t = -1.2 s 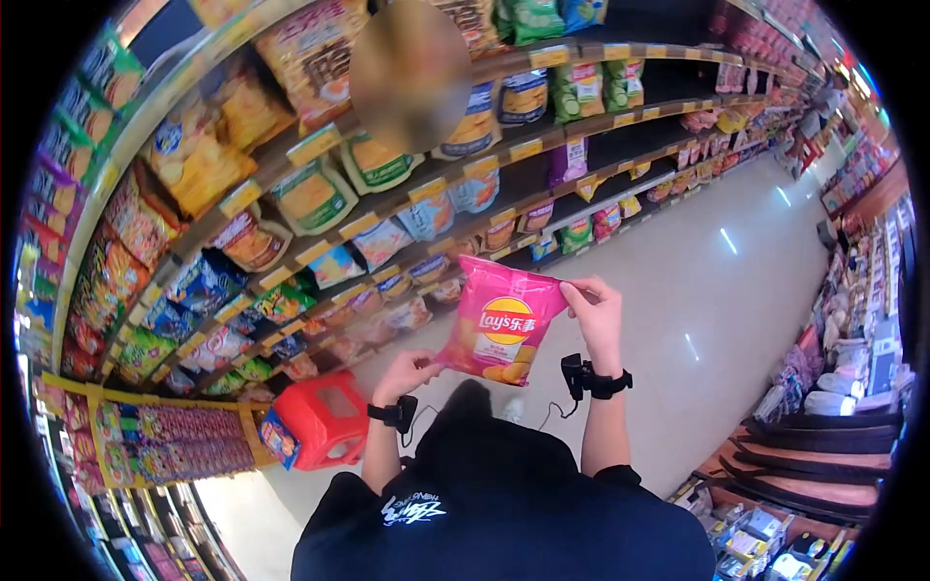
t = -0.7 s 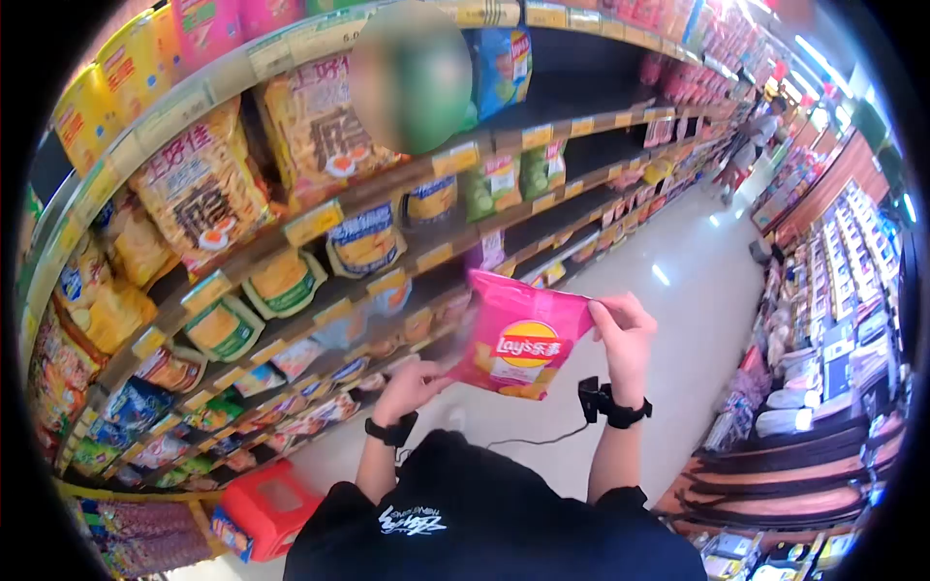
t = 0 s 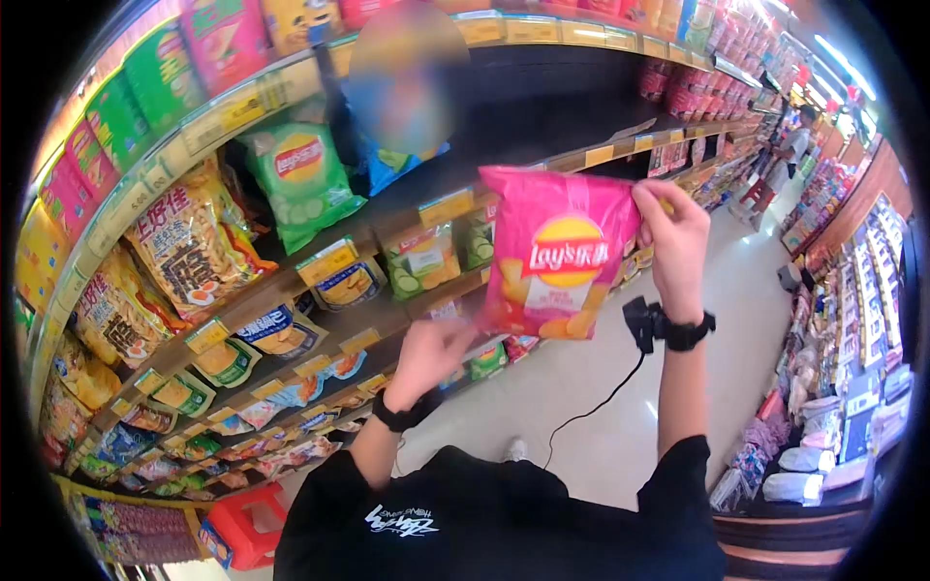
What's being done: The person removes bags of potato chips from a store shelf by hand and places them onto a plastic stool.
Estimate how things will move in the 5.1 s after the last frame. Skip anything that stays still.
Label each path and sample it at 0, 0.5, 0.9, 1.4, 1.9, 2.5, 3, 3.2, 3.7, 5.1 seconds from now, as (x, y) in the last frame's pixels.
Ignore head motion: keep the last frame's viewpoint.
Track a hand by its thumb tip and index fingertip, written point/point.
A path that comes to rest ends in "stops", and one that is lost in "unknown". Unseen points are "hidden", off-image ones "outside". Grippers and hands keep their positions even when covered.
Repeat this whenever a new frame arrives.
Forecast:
pink Lay's chip bag: (559, 254) (526, 122) (508, 103) (485, 94) (472, 98) (467, 93) (467, 93) (467, 93) (467, 93) hidden
left hand: (472, 336)/(467, 335) (476, 199)/(466, 206) (472, 150)/(461, 157) (461, 126)/(456, 124) (472, 129)/(459, 130) (405, 173)/(392, 173) (401, 178)/(389, 178) (398, 222)/(390, 221) outside/(432, 578) outside
right hand: (639, 194)/(636, 188) (562, 60)/(559, 60) (533, 42)/(528, 41) (510, 32)/(503, 25) (508, 37)/(501, 30) (496, 92)/(491, 96) (490, 143)/(486, 147) (525, 152)/(527, 156) (489, 408)/(495, 406) (190, 537)/(196, 541)

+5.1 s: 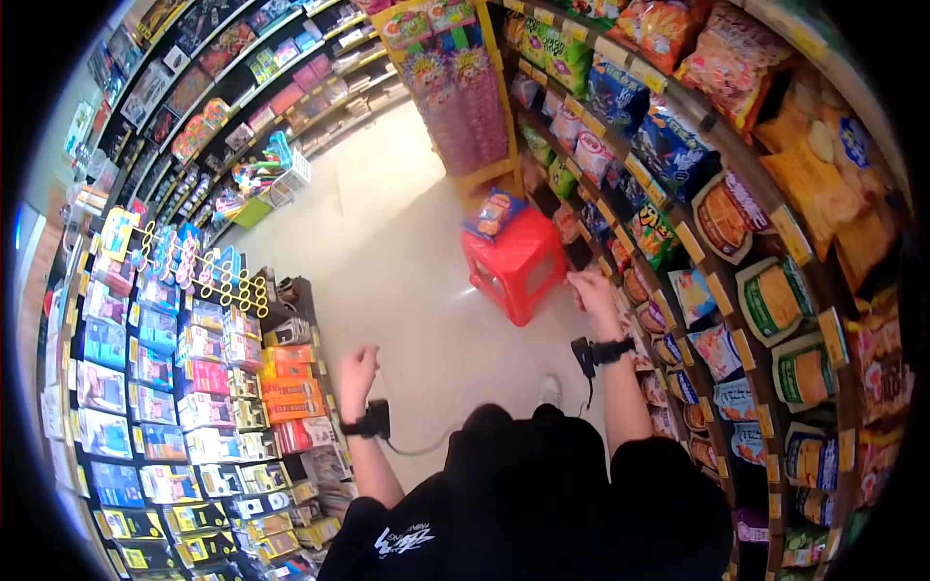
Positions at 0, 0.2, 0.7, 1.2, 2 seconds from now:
dark blue Lay's chip bag: (494, 215) (494, 215) (494, 215) (493, 214) (509, 203)
left hand: (374, 346)/(379, 354) (391, 292)/(391, 307) (428, 217)/(427, 226) (460, 221)/(462, 225) (463, 212)/(468, 213)
right hand: (573, 271)/(569, 282) (545, 234)/(541, 243) (526, 196)/(526, 202) (529, 199)/(531, 206) (543, 194)/(548, 194)

